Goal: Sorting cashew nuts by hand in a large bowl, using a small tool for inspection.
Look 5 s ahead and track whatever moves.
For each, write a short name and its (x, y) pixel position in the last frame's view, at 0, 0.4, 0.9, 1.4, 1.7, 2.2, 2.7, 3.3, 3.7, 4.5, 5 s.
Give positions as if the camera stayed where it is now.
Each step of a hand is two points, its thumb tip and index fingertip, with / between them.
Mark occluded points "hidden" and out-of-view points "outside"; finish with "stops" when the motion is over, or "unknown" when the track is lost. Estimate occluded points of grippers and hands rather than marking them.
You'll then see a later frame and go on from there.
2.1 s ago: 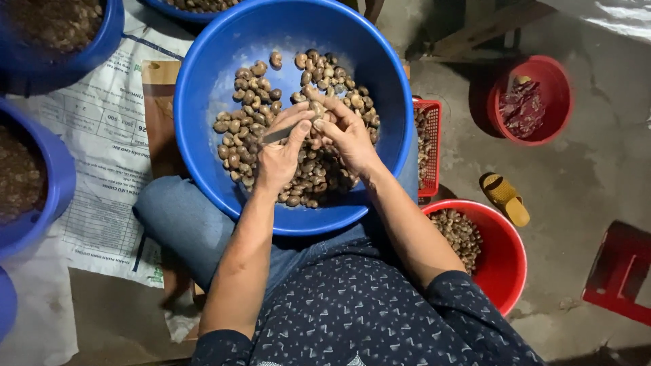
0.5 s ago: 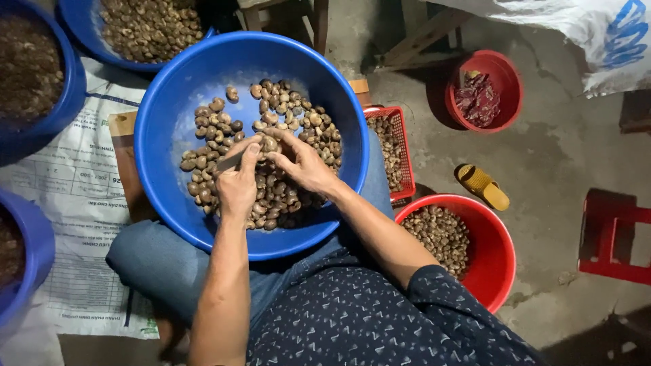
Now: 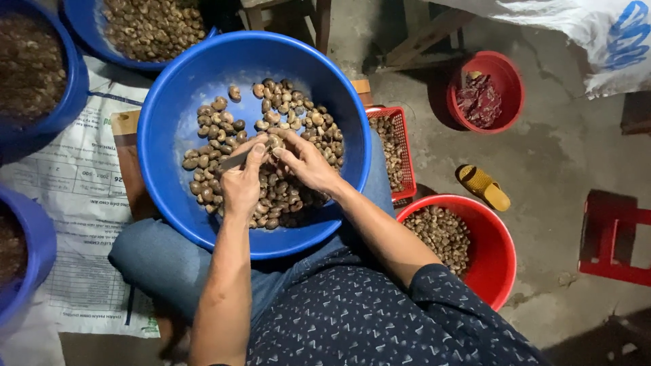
small flat metal blade: (235, 161) (237, 160) (239, 163) (238, 163) (238, 164) (238, 162) (242, 163) (221, 160) (227, 159) (233, 162) (239, 163)
brown cashew nut: (273, 144) (273, 144) (275, 142) (275, 143) (274, 146) (279, 144) (279, 143) (406, 143) hidden hidden hidden
left hand: (260, 146)/(264, 138) (260, 147)/(264, 140) (265, 148)/(271, 141) (267, 148)/(270, 141) (266, 149)/(270, 142) (266, 147)/(269, 141) (271, 146)/(275, 138) (240, 145)/(248, 138) (248, 149)/(248, 140) (254, 152)/(259, 142) (261, 150)/(265, 141)
right hand: (279, 150)/(272, 130) (273, 155)/(271, 132) (283, 142)/(267, 141) (286, 141)/(270, 137) (283, 142)/(271, 136) (287, 141)/(276, 132) (289, 139)/(277, 131) (414, 146)/(410, 134) (437, 221)/(443, 220) (316, 126)/(314, 118) (292, 137)/(285, 129)

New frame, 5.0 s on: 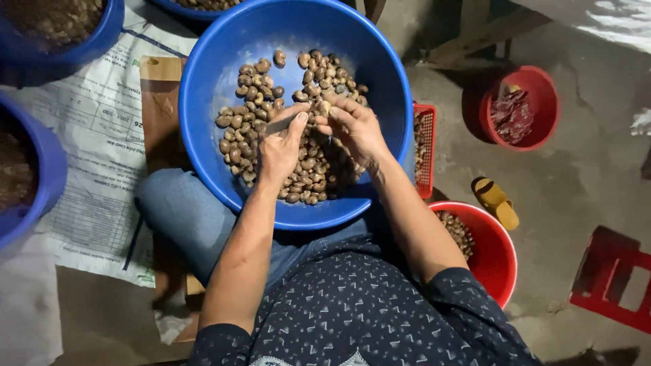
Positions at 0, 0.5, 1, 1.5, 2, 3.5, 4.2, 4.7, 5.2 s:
pale cashew nut: (323, 108) (322, 110) (319, 116) (321, 118) (321, 119) (321, 115) (324, 119) (322, 120) (428, 134)
left hand: (305, 116)/(309, 107) (316, 121)/(319, 114) (314, 120)/(321, 115) (314, 119)/(320, 112) (311, 118)/(318, 111) (310, 117)/(315, 108) (311, 118)/(315, 108) (317, 121)/(321, 113) (295, 119)/(297, 108)
right hand: (334, 110)/(327, 100) (326, 118)/(324, 106) (319, 126)/(323, 108) (315, 129)/(320, 106) (317, 127)/(325, 107) (323, 117)/(321, 106) (325, 120)/(318, 104) (326, 119)/(316, 107) (430, 134)/(430, 125)

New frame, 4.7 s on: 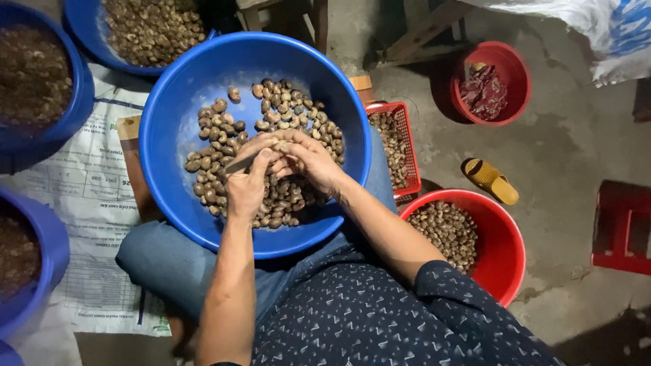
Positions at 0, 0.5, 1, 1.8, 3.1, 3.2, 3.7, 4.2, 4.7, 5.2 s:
small flat metal blade: (240, 164) (234, 163) (231, 163) (208, 163) (237, 163) (241, 164) (237, 164) (239, 164) (238, 167) (226, 162)
pale cashew nut: (279, 146) (383, 140) hidden hidden hidden hidden hidden hidden hidden hidden
brown cashew nut: hidden hidden hidden hidden (265, 154) (267, 154) (267, 152) (272, 151) (271, 151) (384, 136)
left hand: (271, 150)/(274, 142) (254, 151)/(254, 140) (240, 153)/(256, 138) (221, 149)/(224, 135) (262, 150)/(265, 143) (265, 152)/(267, 146) (260, 150)/(264, 142) (262, 150)/(268, 142) (265, 153)/(268, 144) (244, 150)/(245, 139)
right hand: (284, 145)/(273, 135) (384, 140)/(384, 131) (443, 224)/(456, 218) (268, 165)/(253, 158) (265, 160)/(260, 135) (267, 159)/(261, 136) (265, 159)/(262, 139) (271, 154)/(265, 139) (272, 150)/(267, 144) (385, 135)/(379, 127)

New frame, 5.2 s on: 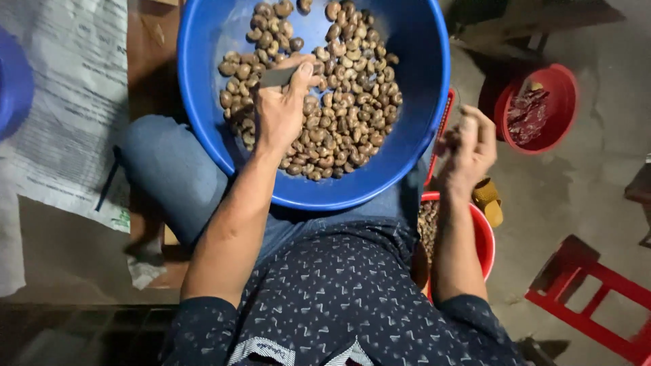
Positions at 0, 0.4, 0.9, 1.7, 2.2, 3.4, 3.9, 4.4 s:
small flat metal blade: (280, 76) (281, 76) (273, 66) (291, 79) (301, 87) (289, 82) (297, 87) (296, 89)
left hand: (308, 71)/(311, 57) (305, 72)/(311, 60) (302, 59)/(305, 45) (323, 72)/(329, 64) (331, 79)/(339, 70) (323, 79)/(330, 70) (334, 82)/(341, 71) (336, 84)/(345, 74)
right hand: (468, 121)/(464, 109) (446, 209)/(451, 205) (420, 124)/(420, 99) (341, 82)/(335, 79) (343, 84)/(334, 68) (341, 83)/(334, 62) (340, 84)/(337, 61) (345, 83)/(341, 63)

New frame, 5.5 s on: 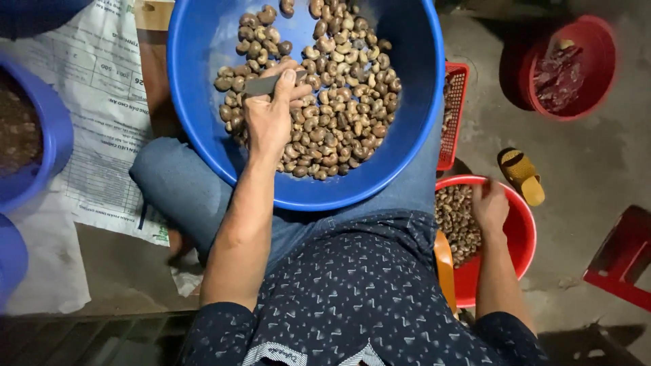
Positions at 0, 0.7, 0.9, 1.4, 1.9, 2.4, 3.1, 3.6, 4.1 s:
small flat metal blade: (264, 84) (256, 82) (257, 85) (271, 95) (273, 95) (271, 96) (277, 98) (283, 99) (261, 89)
brown cashew nut: hidden hidden (311, 82) (315, 80) (320, 78) (318, 75) (324, 77) (330, 86) (475, 149)
left hand: (291, 78)/(290, 62) (283, 72)/(283, 58) (283, 75)/(286, 61) (303, 82)/(311, 71) (306, 82)/(314, 70) (299, 82)/(309, 69) (309, 83)/(316, 74) (319, 89)/(324, 83) (288, 77)/(293, 68)
right hand: (476, 184)/(484, 183) (315, 90)/(307, 73) (313, 85)/(310, 82) (322, 83)/(319, 73) (328, 79)/(323, 77) (328, 81)/(325, 72) (319, 87)/(326, 67) (321, 93)/(333, 73) (459, 144)/(476, 138)

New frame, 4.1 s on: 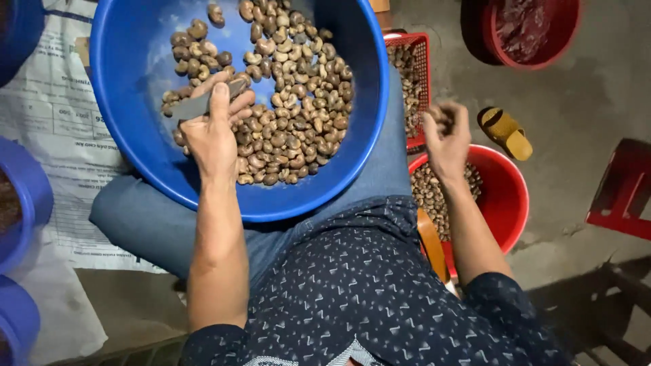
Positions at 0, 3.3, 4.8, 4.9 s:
left hand: (219, 88)/(224, 76) (233, 97)/(234, 84) (228, 85)/(234, 73) (231, 86)/(236, 74)
right hand: (423, 114)/(439, 105) outside (248, 84)/(245, 72) (246, 88)/(243, 75)

